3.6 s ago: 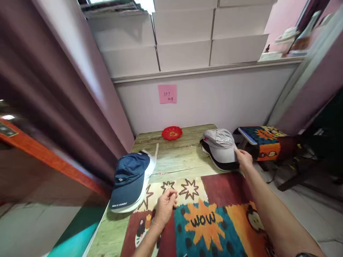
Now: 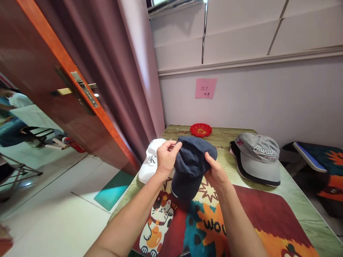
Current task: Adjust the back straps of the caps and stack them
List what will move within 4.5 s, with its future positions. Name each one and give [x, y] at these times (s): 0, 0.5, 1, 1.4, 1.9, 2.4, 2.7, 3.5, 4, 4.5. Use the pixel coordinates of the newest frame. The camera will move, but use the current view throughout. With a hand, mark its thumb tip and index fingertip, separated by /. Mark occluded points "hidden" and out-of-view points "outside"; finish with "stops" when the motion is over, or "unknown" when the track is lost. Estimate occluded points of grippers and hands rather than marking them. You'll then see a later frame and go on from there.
navy baseball cap: [191, 166] [202, 173] [197, 181] [198, 159] [199, 172] [201, 174] [200, 177] [200, 182] [200, 180] [199, 179]
left hand: [179, 143]/[178, 144] [176, 151]/[193, 161] [166, 150]/[183, 157] [188, 149]/[189, 146] [193, 159]/[192, 157] [195, 161]/[193, 157] [190, 165]/[192, 159] [193, 165]/[195, 165] [188, 163]/[191, 163] [190, 165]/[190, 161]
right hand: [206, 152]/[198, 150] [225, 150]/[216, 151] unknown

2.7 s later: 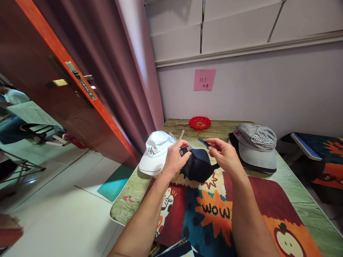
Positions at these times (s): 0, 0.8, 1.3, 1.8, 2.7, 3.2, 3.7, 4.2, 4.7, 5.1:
right hand: [209, 148]/[205, 142] [192, 150]/[194, 155] [198, 149]/[199, 149] [195, 150]/[197, 155] [194, 153]/[195, 157] [194, 151]/[195, 156] [193, 156]/[195, 161] [193, 155]/[195, 158] [194, 156]/[195, 160] [192, 153]/[193, 153]

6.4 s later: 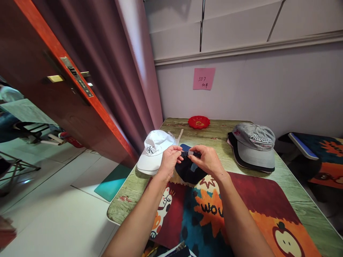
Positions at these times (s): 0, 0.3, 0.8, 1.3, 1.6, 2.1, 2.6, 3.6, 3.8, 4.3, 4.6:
left hand: [182, 153]/[182, 150] [179, 148]/[183, 144] [186, 151]/[191, 151] [190, 156]/[194, 152] [191, 154]/[189, 154] [190, 152]/[190, 153] [193, 156]/[191, 154] [193, 155]/[196, 153] stops
right hand: [191, 155]/[188, 153] [189, 155]/[187, 152] [190, 154]/[188, 152] [190, 154]/[187, 151] [195, 158]/[194, 155] [199, 154]/[197, 155] [196, 153]/[198, 159] [197, 154]/[198, 159] [196, 154]/[198, 159] stops

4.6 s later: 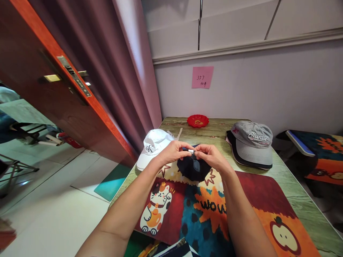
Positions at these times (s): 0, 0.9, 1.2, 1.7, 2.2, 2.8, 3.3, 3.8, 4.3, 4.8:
navy baseball cap: [193, 166] [194, 164] [194, 163] [196, 161] [198, 162] [191, 160] [183, 151] [219, 131] [256, 124] [250, 138]
left hand: [192, 155]/[195, 152] [194, 152]/[189, 155] [192, 151]/[189, 152] [192, 149]/[186, 152] [189, 137]/[192, 138] [157, 141]/[179, 142] [165, 136]/[178, 133] [193, 167]/[195, 170] [193, 174]/[195, 175] [193, 175]/[195, 176]
right hand: [194, 153]/[195, 156] [196, 152]/[197, 156] [200, 154]/[200, 156] [206, 147]/[208, 154] [206, 134]/[204, 142] unknown

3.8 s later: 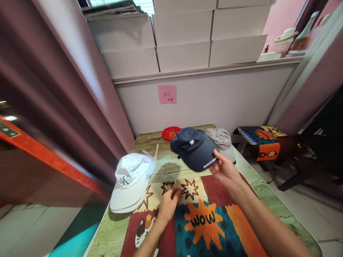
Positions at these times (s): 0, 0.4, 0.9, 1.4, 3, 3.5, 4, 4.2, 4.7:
navy baseball cap: [194, 148] [219, 133] [218, 144] [221, 146] stops
white CK logo cap: [130, 181] [130, 181] [130, 181] [130, 181] hidden [139, 176] [182, 186] [183, 189] [180, 195]
left hand: [179, 189]/[181, 190] [180, 196]/[182, 196] [180, 197]/[183, 197] [180, 201]/[184, 200] unknown
right hand: [211, 151]/[211, 147] [230, 144]/[232, 143] [229, 155]/[234, 156] [210, 155]/[213, 151] [199, 150]/[198, 150] [182, 160]/[176, 157] [191, 154]/[176, 155] [192, 154]/[177, 156] [194, 154]/[175, 156]

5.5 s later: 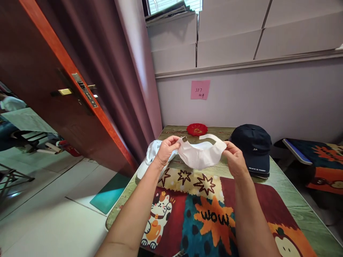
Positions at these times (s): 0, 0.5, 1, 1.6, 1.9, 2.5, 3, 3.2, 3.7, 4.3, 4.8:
white CK logo cap: [200, 153] [198, 171] [197, 174] [198, 168] stops
left hand: [182, 145]/[182, 143] [185, 159]/[187, 157] [195, 169]/[193, 159] [186, 161]/[188, 155] [186, 161]/[186, 155] [187, 161]/[189, 155] [188, 163]/[189, 159] [188, 163]/[191, 160] [185, 163]/[189, 160] [186, 163]/[188, 160] [188, 164]/[191, 161]
right hand: [219, 152]/[219, 148] [204, 157]/[203, 159] [195, 163]/[201, 170] [205, 152]/[204, 152] [197, 155]/[197, 158] [194, 159]/[196, 163] [194, 160]/[194, 163] [195, 161]/[195, 164] [199, 162]/[200, 165] stops

